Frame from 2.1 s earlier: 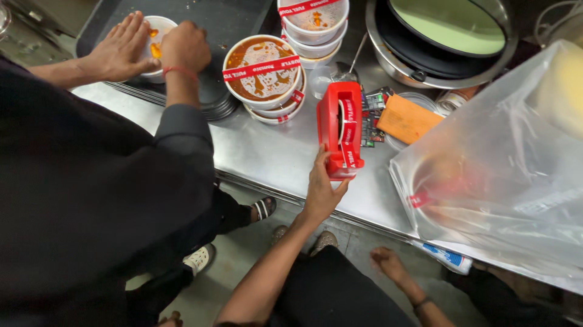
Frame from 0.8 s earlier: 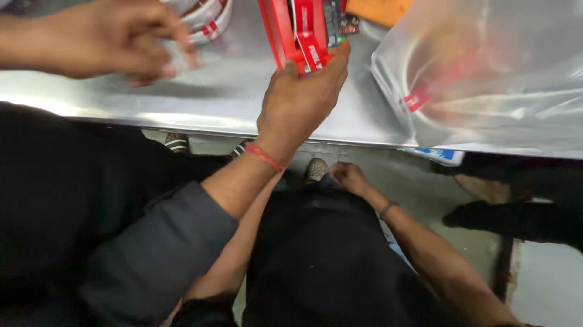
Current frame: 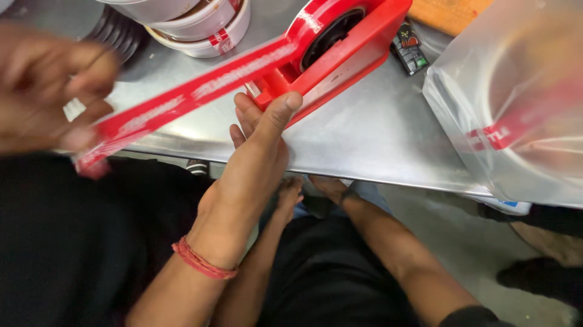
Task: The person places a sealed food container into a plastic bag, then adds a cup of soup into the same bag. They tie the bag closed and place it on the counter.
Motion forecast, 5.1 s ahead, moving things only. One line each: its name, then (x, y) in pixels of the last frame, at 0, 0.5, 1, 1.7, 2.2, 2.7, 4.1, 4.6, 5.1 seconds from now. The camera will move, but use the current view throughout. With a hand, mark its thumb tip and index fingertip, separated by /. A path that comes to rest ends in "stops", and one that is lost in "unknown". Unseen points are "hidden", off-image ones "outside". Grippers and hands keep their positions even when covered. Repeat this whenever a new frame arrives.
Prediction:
empty clear plastic bag: hidden hidden (334, 214) (326, 224) (380, 271) (349, 252) (368, 255) (378, 257) (410, 238)
left hand: (253, 147)/(230, 111) (229, 103)/(219, 116) (300, 152)/(300, 157) (265, 212)/(270, 209) (294, 109)/(297, 102) (305, 219)/(319, 222) (356, 241)/(350, 239) (378, 249)/(370, 241) (405, 235)/(409, 220)
right hand: (309, 156)/(302, 143) (296, 179)/(294, 173) (385, 216)/(379, 219) (437, 208)/(426, 211) (426, 244)/(415, 246) (415, 234)/(402, 231) (569, 301)/(557, 292) outside outside

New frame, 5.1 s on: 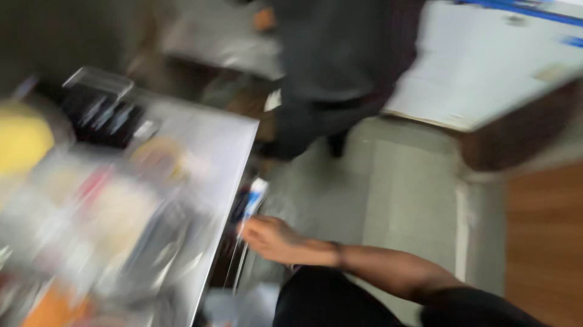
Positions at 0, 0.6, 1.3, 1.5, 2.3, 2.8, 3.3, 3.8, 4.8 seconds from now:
clear plastic bag with a round tub inside: outside outside outside outside (279, 132) (200, 108) (209, 119) (206, 177) (213, 179)
empty clear plastic bag: (241, 307) outside outside outside (215, 297) outside outside outside outside
left hand: (236, 314)/(229, 306) outside outside outside (172, 261)/(153, 273) outside outside outside outside
right hand: (247, 235)/(252, 236) outside/(160, 296) outside outside (275, 105)/(270, 89) (191, 105)/(185, 92) (190, 102)/(174, 87) (228, 220)/(188, 190) (216, 323)/(218, 320)

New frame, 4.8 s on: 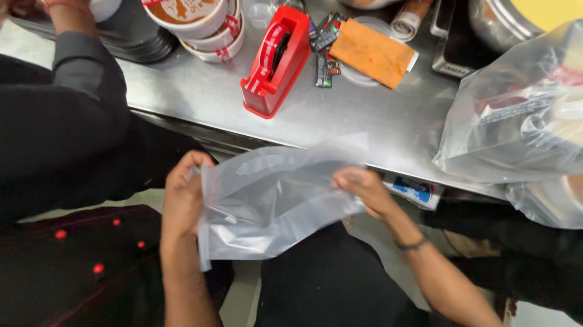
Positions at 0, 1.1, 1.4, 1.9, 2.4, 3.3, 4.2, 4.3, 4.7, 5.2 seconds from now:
empty clear plastic bag: (278, 200) (347, 199) (344, 209) (361, 192) (364, 190) (369, 129) (370, 120) (372, 121) stops
left hand: (212, 172)/(212, 167) (306, 192)/(308, 196) (283, 187)/(289, 193) (315, 205)/(317, 204) (319, 196)/(327, 189) (335, 101)/(333, 93) (330, 94)/(328, 87) (332, 95)/(330, 87) (329, 115)/(329, 90) (344, 103)/(331, 83)
right hand: (343, 182)/(338, 182) (400, 185)/(398, 187) (387, 218)/(384, 217) (412, 178)/(411, 186) (434, 154)/(426, 166) (376, 167)/(376, 117) (354, 142)/(351, 110) (352, 159)/(355, 114) (353, 159)/(355, 114) (356, 137)/(356, 109)

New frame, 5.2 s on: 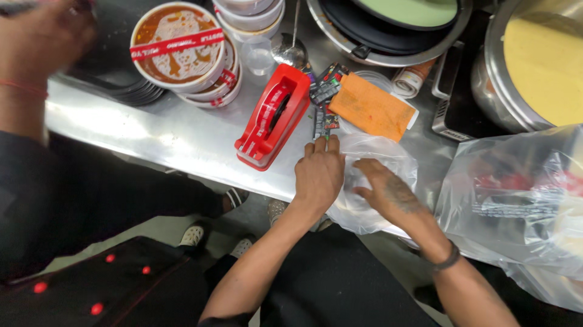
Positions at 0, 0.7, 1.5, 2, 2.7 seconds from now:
empty clear plastic bag: (372, 180) (372, 177) (369, 177) (321, 163) (351, 208)
white lidded food container marked JAIN: (97, 48) (97, 48) (97, 48) (241, 146) (388, 155)
left hand: (342, 159)/(331, 139) (339, 150)/(333, 134) (329, 187)/(309, 157) (285, 185)/(276, 169) (329, 171)/(314, 140)
right hand: (352, 192)/(354, 163) (361, 201)/(360, 163) (353, 176)/(355, 158) (288, 184)/(278, 174) (421, 183)/(408, 164)

